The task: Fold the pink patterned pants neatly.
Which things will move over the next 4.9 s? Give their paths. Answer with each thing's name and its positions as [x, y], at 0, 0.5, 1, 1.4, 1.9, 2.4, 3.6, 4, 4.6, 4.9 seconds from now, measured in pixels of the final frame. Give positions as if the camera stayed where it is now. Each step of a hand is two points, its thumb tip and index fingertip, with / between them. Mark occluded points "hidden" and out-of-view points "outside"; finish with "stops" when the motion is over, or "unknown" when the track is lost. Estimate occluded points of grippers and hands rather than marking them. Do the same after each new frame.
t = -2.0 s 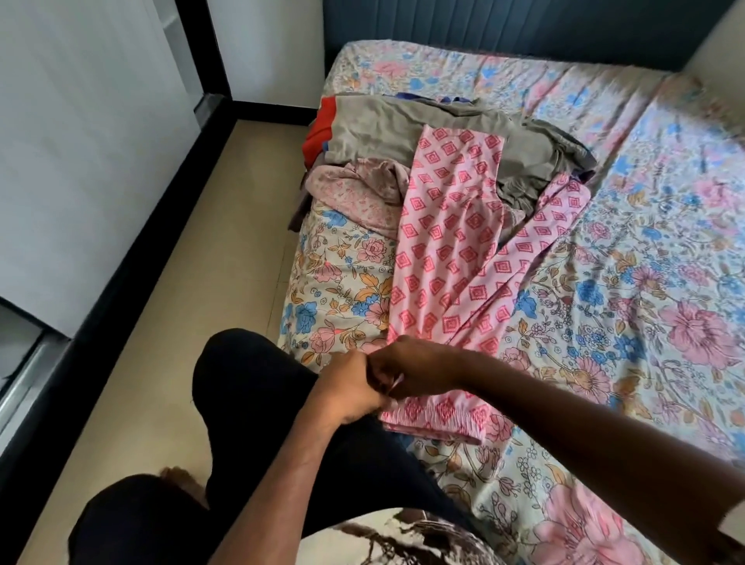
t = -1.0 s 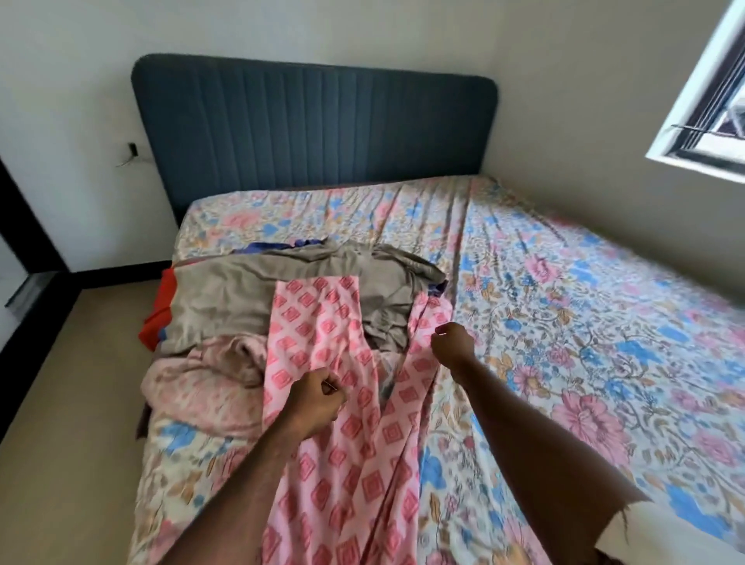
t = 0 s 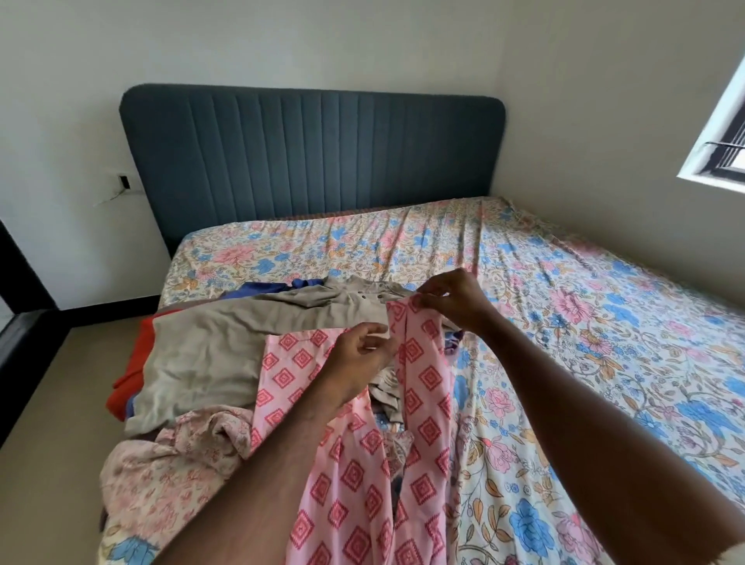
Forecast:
pink diamond-patterned pants: [367, 460] [357, 458] [327, 431] [336, 452] [346, 491] [341, 510] [342, 531] [341, 530] [341, 514] [342, 521]
left hand: [398, 339]/[392, 330] [396, 306]/[388, 308] [281, 255]/[290, 264] [252, 321]/[254, 332] [269, 346]/[267, 350] [255, 497]/[255, 524] outside outside outside outside
right hand: [416, 299]/[417, 297] [382, 287]/[374, 281] [368, 291]/[370, 299] [341, 315]/[345, 323] [345, 329]/[357, 338] [389, 402]/[400, 385] outside outside outside outside

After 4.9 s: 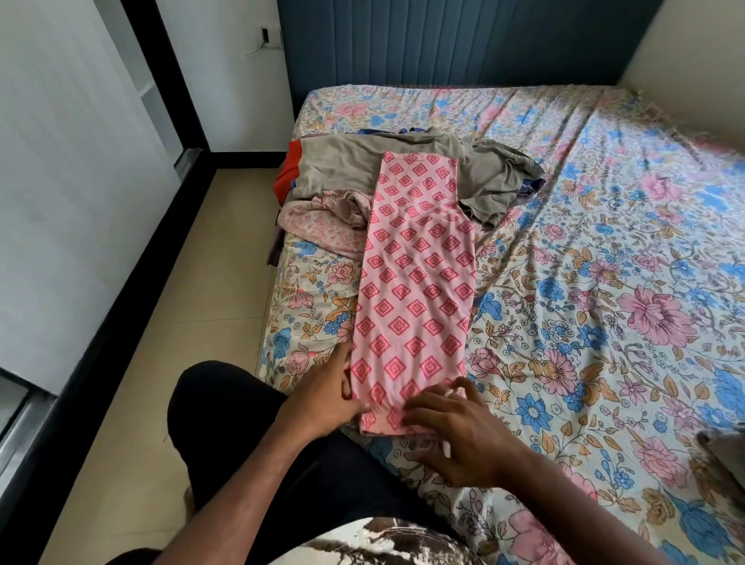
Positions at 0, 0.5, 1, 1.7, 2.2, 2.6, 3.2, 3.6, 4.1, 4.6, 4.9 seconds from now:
pink diamond-patterned pants: [414, 289] [414, 282] [416, 276] [401, 310] [399, 310] [400, 311] [402, 312] [397, 303] [381, 312] [380, 306] [379, 306]
left hand: [372, 407]/[362, 348] [396, 454]/[391, 389] [373, 398]/[382, 375] [369, 326]/[362, 355] [357, 332]/[356, 346] [362, 333]/[345, 335] [368, 418]/[372, 371] [348, 382]/[359, 380] [338, 298]/[332, 310] [325, 297]/[327, 305] [348, 321]/[335, 315]
right hand: [415, 451]/[400, 418] [437, 407]/[426, 390] [448, 376]/[437, 362] [438, 343]/[445, 332] [430, 357]/[425, 341] [426, 361]/[430, 332] [455, 396]/[446, 372] [452, 359]/[447, 352] [424, 299]/[424, 298] [428, 316]/[423, 301] [416, 343]/[422, 318]

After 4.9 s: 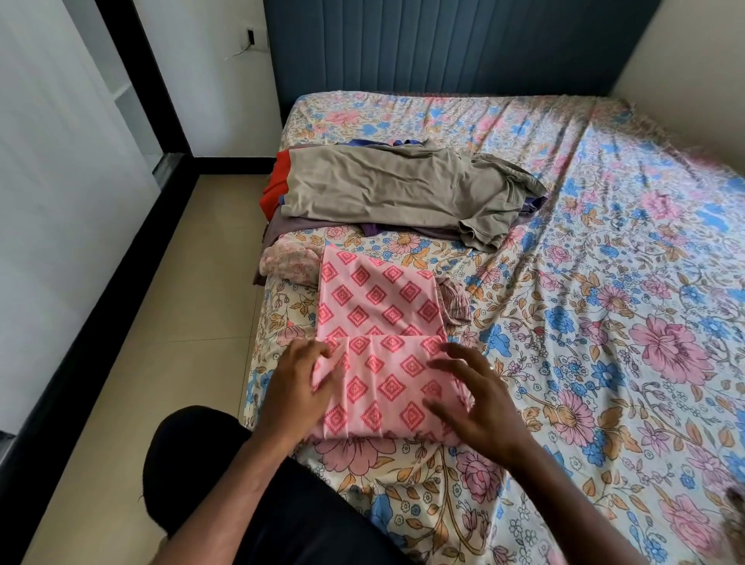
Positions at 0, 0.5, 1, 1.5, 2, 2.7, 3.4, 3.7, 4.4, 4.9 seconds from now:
pink diamond-patterned pants: [381, 347] [383, 349] [382, 353] [378, 329] [370, 380] [354, 348] [364, 297] [410, 297] [412, 344] [439, 340]
pale pink floral pants: [291, 262] [291, 262] [291, 262] [291, 262] [299, 294] stops
left hand: [347, 366]/[332, 358] [308, 445]/[334, 418] [304, 432]/[330, 407] [305, 369]/[321, 349] [295, 364]/[305, 367] [322, 322]/[300, 319] [325, 312]/[316, 281] [356, 328]/[376, 299] [365, 289]/[363, 318] [378, 279]/[370, 293]
right hand: [424, 395]/[429, 362] [457, 427]/[453, 411] [468, 429]/[465, 416] [444, 364]/[435, 350] [447, 375]/[436, 376] [387, 317]/[408, 305] [415, 285]/[415, 271] [466, 323]/[457, 316] [442, 293]/[446, 314] [467, 322]/[492, 302]

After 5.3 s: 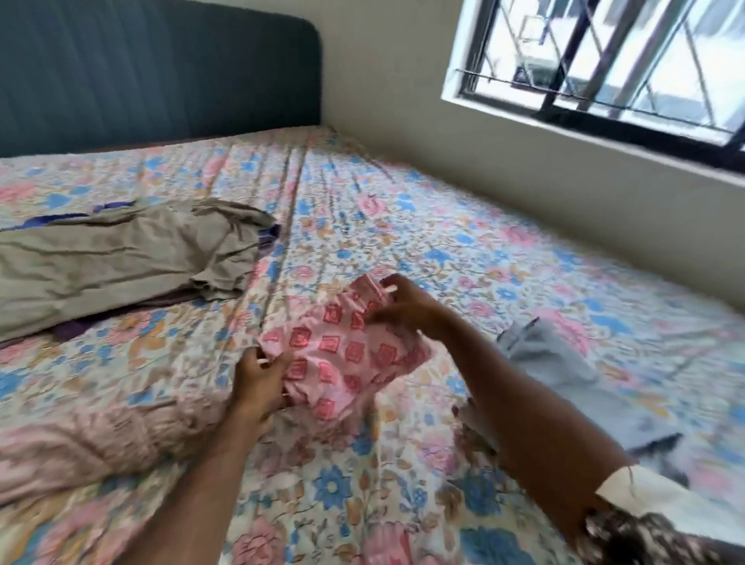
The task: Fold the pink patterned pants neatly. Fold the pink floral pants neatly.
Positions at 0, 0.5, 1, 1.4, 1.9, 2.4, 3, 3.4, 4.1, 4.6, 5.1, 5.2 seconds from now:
pink diamond-patterned pants: [343, 352] [424, 350] [411, 352] stops
pale pink floral pants: [111, 443] [111, 443] [111, 443] [46, 458] [60, 415] outside outside outside outside outside outside outside
left hand: [293, 351]/[282, 354] [392, 372]/[385, 367] [200, 360]/[188, 364] [150, 443]/[133, 410] [20, 418]/[5, 409] outside outside outside outside outside outside outside
right hand: [368, 321]/[380, 290] [444, 331]/[440, 305] [243, 338]/[233, 340] [160, 416]/[174, 411] [143, 386]/[144, 378] [24, 369]/[37, 296] [3, 273]/outside [69, 234]/[19, 229] outside outside [36, 207]/outside outside

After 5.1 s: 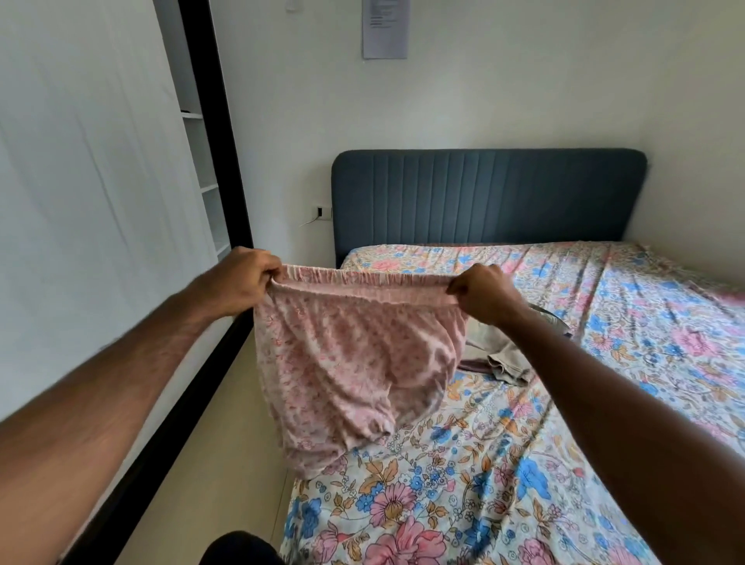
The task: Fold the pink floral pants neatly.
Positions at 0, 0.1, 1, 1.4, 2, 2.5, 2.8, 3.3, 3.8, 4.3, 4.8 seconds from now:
pale pink floral pants: [355, 363] [354, 358] [388, 335] [394, 332] [409, 298] [436, 350] [437, 409] [437, 402] [433, 408] [426, 323] [430, 372]
left hand: [265, 278]/[274, 284] [264, 281]/[273, 288] [303, 270]/[301, 243] [291, 248]/[302, 249] [302, 208]/[310, 212] [351, 374]/[367, 377] [352, 483]/[372, 456] [359, 460]/[366, 443] [365, 501]/[367, 467] [360, 273]/[324, 281] [349, 249]/[322, 253]
right hand: [465, 293]/[446, 288] [456, 278]/[446, 275] [468, 251]/[484, 277] [513, 240]/[501, 237] [522, 193]/[506, 181] [542, 386]/[529, 386] [536, 504]/[538, 472] [532, 477]/[540, 458] [536, 464]/[527, 444] [546, 287]/[537, 272] [542, 243]/[537, 242]

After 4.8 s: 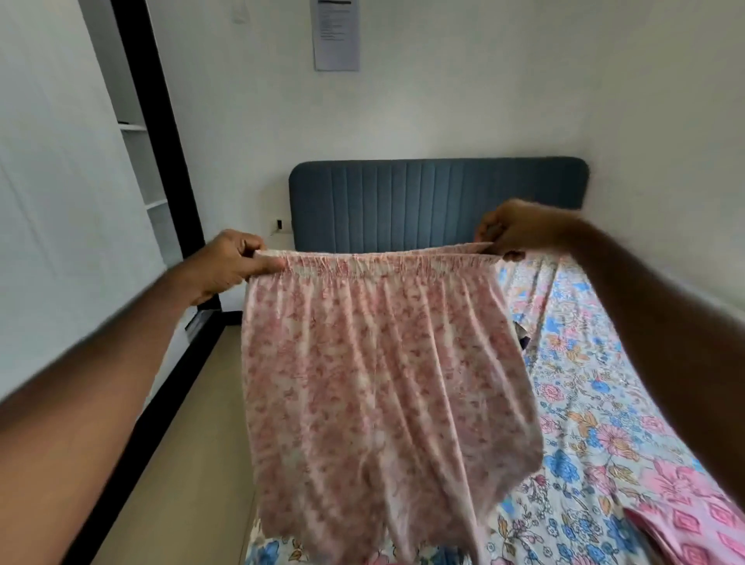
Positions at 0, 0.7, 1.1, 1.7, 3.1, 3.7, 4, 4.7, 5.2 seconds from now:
pale pink floral pants: [384, 396] [390, 293] [399, 428] [407, 476] [353, 469] [358, 473] [365, 508] [381, 523] [376, 486]
left hand: [293, 271]/[264, 276] [296, 268]/[308, 263] [309, 537]/[331, 508] outside outside outside outside [357, 459]/[341, 473] [411, 401]/[397, 392]
right hand: [490, 255]/[484, 254] [502, 276]/[507, 280] [519, 532]/[514, 519] outside outside/[301, 554] [389, 542]/[407, 518] outside [448, 417]/[466, 406] [384, 369]/[386, 373]

